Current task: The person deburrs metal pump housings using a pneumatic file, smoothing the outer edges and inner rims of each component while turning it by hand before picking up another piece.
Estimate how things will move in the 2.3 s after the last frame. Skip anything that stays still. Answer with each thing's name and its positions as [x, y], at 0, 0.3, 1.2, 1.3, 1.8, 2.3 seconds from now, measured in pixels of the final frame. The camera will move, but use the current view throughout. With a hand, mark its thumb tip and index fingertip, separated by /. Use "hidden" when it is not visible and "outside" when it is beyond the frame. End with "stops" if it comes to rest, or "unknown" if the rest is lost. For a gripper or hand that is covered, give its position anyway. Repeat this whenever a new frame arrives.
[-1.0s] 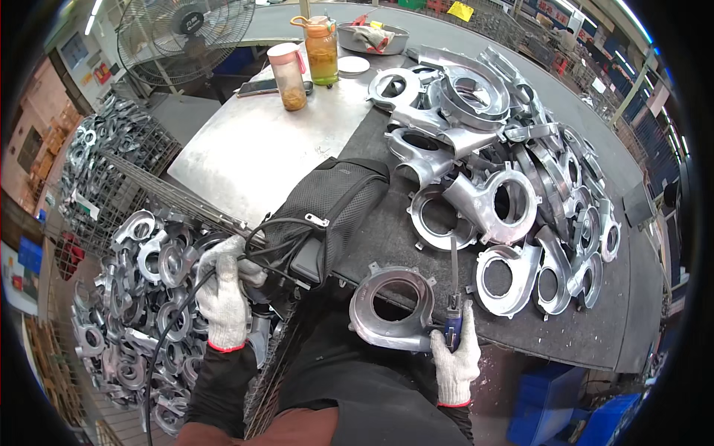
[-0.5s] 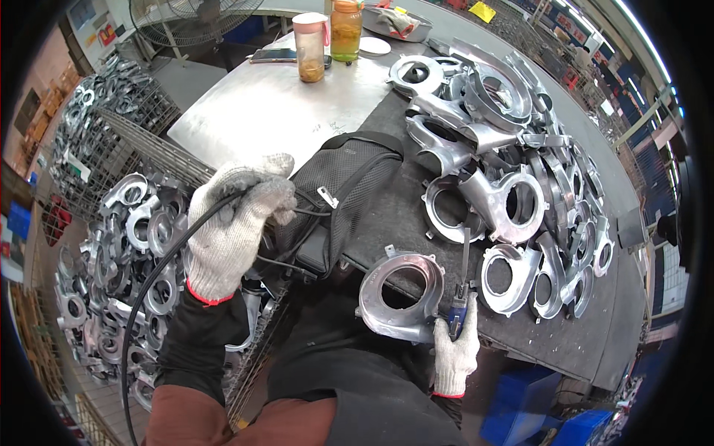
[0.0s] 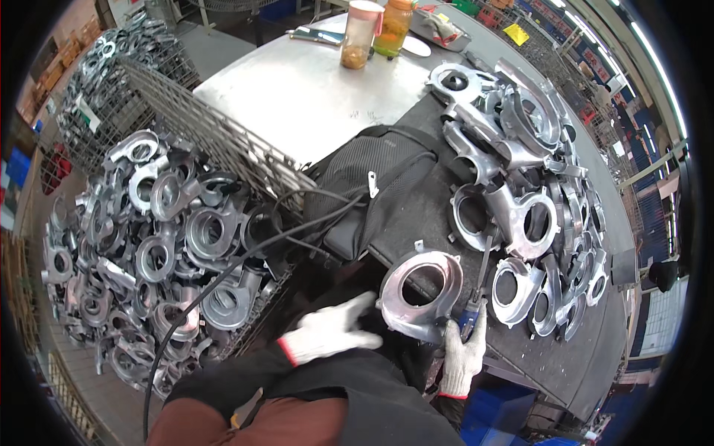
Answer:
round metal pump housing: [421, 295] [452, 274] [464, 283] [460, 290] [450, 291] [463, 295]
blue-handled file tool: [475, 298] [478, 295] [490, 289] [491, 288] [483, 285] [496, 288]
black cable: [236, 263] [236, 263] [236, 263] [236, 263] [308, 103] [252, 189]
left hand: [377, 337]/[367, 302] [430, 307]/[420, 301] [433, 328]/[417, 333] [362, 296]/[352, 292] [394, 117]/[392, 116] [319, 184]/[327, 166]
right hand: [451, 325]/[483, 303] [454, 324]/[482, 302] [468, 322]/[500, 294] [465, 322]/[497, 296] [466, 317]/[495, 289] [474, 320]/[503, 297]

